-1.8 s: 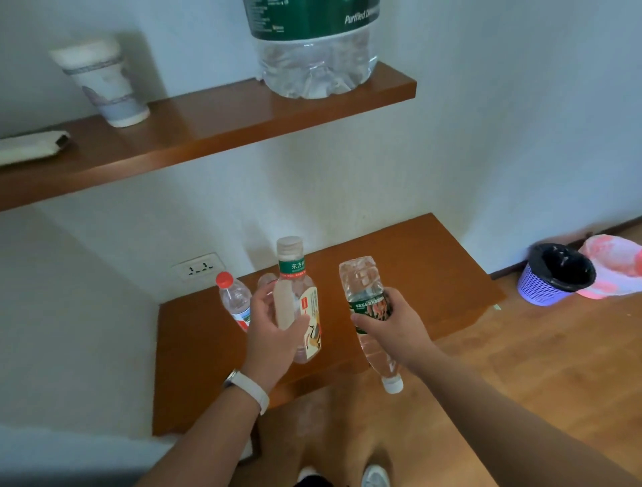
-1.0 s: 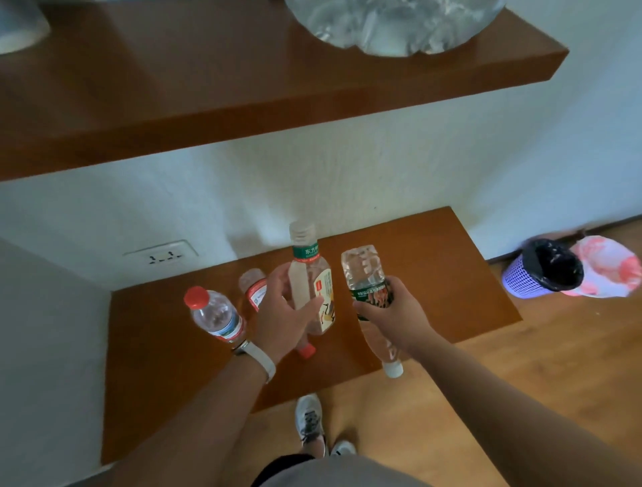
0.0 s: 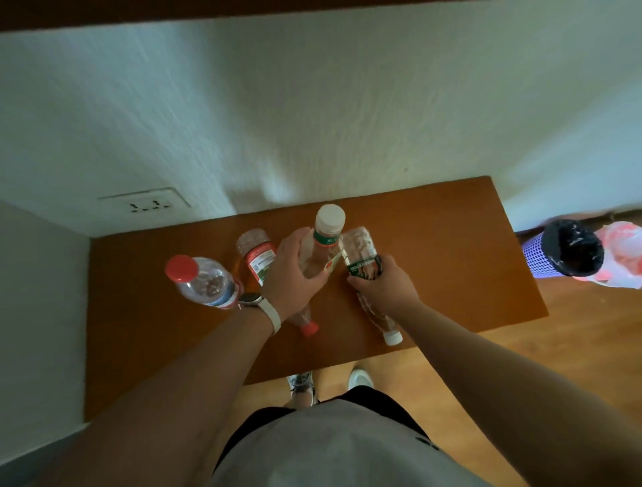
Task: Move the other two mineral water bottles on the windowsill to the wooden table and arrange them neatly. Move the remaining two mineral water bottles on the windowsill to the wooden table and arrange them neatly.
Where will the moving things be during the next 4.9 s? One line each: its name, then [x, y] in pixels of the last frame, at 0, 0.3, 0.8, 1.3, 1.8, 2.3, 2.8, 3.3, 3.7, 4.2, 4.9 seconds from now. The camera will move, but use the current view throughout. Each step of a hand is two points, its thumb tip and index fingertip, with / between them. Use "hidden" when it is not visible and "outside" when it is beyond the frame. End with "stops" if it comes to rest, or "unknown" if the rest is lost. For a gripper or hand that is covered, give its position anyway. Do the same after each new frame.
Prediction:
square tea bottle with white cap: [321, 247] [315, 261] [316, 265] [316, 265] [316, 265] [316, 265] hidden hidden hidden hidden hidden
water bottle with green picture label: [368, 278] [362, 281] [362, 292] [362, 292] [362, 292] [362, 292] hidden hidden hidden hidden hidden
left hand: [328, 272]/[309, 230] [323, 281]/[302, 244] [315, 288]/[285, 245] [336, 349]/[298, 307] outside/[210, 447] outside unknown
right hand: [348, 276]/[371, 265] [354, 278]/[369, 265] [380, 266]/[378, 240] [409, 302]/[389, 258] [364, 436]/[327, 368] outside unknown

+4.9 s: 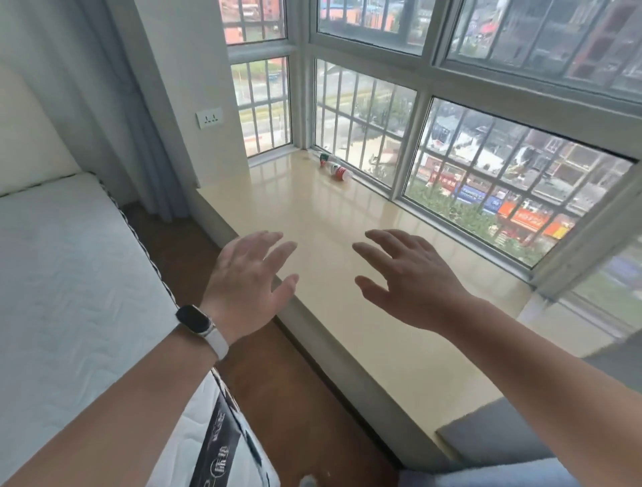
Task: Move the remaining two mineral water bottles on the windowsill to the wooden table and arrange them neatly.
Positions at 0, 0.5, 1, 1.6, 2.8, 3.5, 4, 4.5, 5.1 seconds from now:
left hand: [293, 277]/[290, 248] [234, 243]/[231, 222] [210, 209]/[204, 194] [221, 160]/[215, 149] [163, 121]/[163, 115] [205, 99]/[208, 96] [248, 96]/[254, 94] [282, 114]/[288, 114] [311, 154]/[318, 150]
right hand: [361, 280]/[361, 249] [295, 239]/[296, 214] [259, 195]/[257, 180] [259, 157]/[256, 147] [198, 124]/[203, 116] [228, 105]/[234, 103] [265, 106]/[274, 107] [294, 121]/[303, 122] [326, 162]/[334, 160]

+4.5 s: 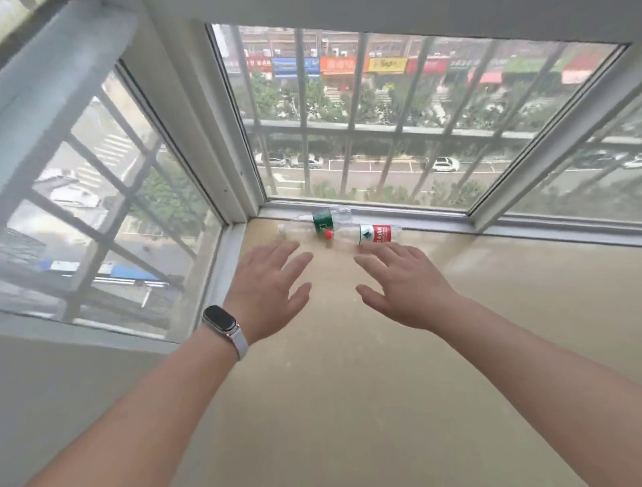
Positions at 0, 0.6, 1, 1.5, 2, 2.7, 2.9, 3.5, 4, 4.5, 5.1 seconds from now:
water bottle with plain green label: [321, 221] [321, 221] [321, 219] [317, 225] [310, 234] [320, 264] [345, 290] [370, 416] outside outside hidden
red-capped bottle with red and white label: [368, 234] [368, 234] [362, 234] [365, 242] [371, 255] [442, 285] [482, 307] outside outside hidden hidden
left hand: [304, 285]/[302, 260] [319, 247]/[320, 230] [321, 231]/[320, 208] [317, 235]/[311, 218] [313, 248]/[305, 228] [331, 294]/[312, 257] [360, 328]/[339, 283] [393, 470]/[354, 411] outside outside unknown
right hand: [359, 285]/[357, 256] [362, 248]/[365, 231] [363, 245]/[364, 223] [365, 251]/[368, 233] [372, 269]/[380, 247] [439, 318]/[458, 271] [476, 345]/[504, 291] outside unknown

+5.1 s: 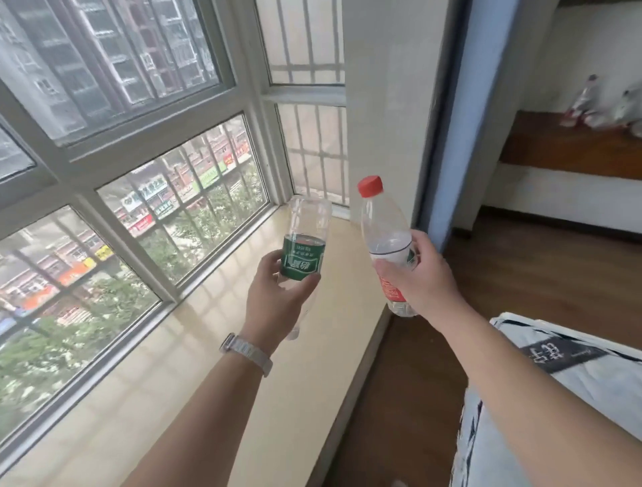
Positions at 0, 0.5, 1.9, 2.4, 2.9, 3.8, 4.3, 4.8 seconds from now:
water bottle with plain green label: [302, 257] [423, 205] [483, 128] [532, 107] [574, 92] [609, 78] [626, 75] outside
red-capped bottle with red and white label: [390, 251] [510, 215] [550, 134] [592, 116] [635, 96] outside outside outside
left hand: [317, 274]/[291, 252] [434, 223]/[410, 200] [488, 134]/[478, 126] [537, 113]/[527, 106] [578, 97]/[567, 90] [609, 82]/[607, 76] [627, 79]/[625, 74] outside
right hand: [376, 259]/[393, 237] [493, 220]/[514, 200] [535, 135]/[562, 125] [578, 115]/[600, 112] [620, 97]/outside outside outside outside

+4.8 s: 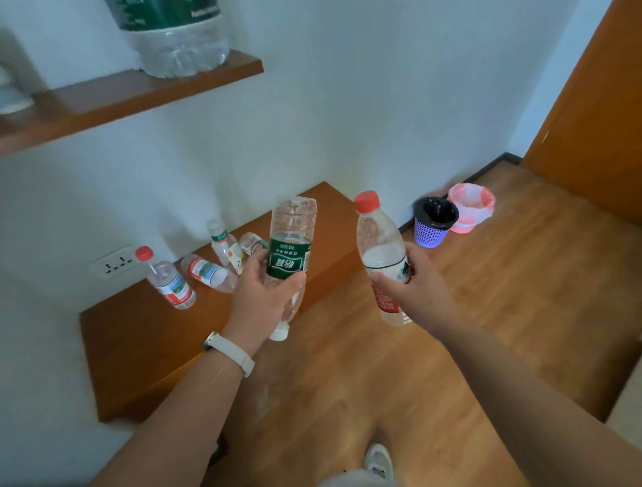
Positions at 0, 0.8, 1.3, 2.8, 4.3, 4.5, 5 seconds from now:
water bottle with plain green label: [288, 259] [306, 197] [286, 180] [288, 229] [286, 204] stops
red-capped bottle with red and white label: [384, 263] [364, 195] [330, 169] [313, 176] [316, 186] [318, 191] [319, 192]
left hand: [303, 273]/[282, 248] [317, 200]/[298, 193] [295, 181]/[281, 178] [292, 218]/[278, 234] [300, 201]/[279, 203] [300, 197]/[282, 200] [304, 205]/[286, 197]
right hand: [371, 275]/[385, 247] [356, 203]/[365, 186] [322, 173]/[331, 163] [311, 185]/[309, 172] [316, 201]/[311, 182] [318, 206]/[313, 189] [321, 209]/[313, 187]

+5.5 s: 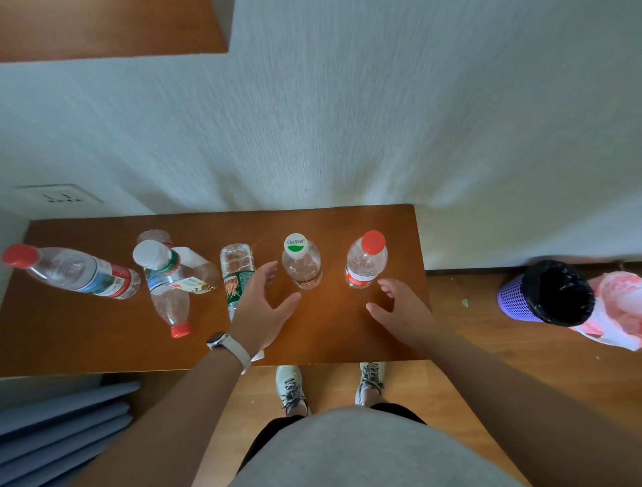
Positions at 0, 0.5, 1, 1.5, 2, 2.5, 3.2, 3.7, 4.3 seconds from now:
water bottle with green picture label: [239, 284] [239, 284] [239, 284] [238, 298] [242, 297] [237, 298] [234, 267] [228, 268] [219, 276]
red-capped bottle with blue landscape label: [167, 291] [167, 291] [167, 291] [163, 272] [140, 277] [109, 271] [114, 280] [118, 281] hidden
left hand: [298, 294]/[279, 265] [195, 336]/[186, 311] [145, 331]/[164, 300] [160, 324]/[180, 298] [144, 333]/[160, 299] [122, 273]/[103, 257] [111, 268]/[97, 255] [112, 271]/[90, 258] [146, 265]/[132, 240]
right hand: [366, 304]/[378, 279] [300, 339]/[300, 309] [262, 322]/[232, 302] [235, 311]/[232, 305] [247, 315]/[231, 310] [237, 329]/[225, 288] [213, 275]/[238, 245] [210, 278]/[233, 247] [207, 263]/[218, 230]

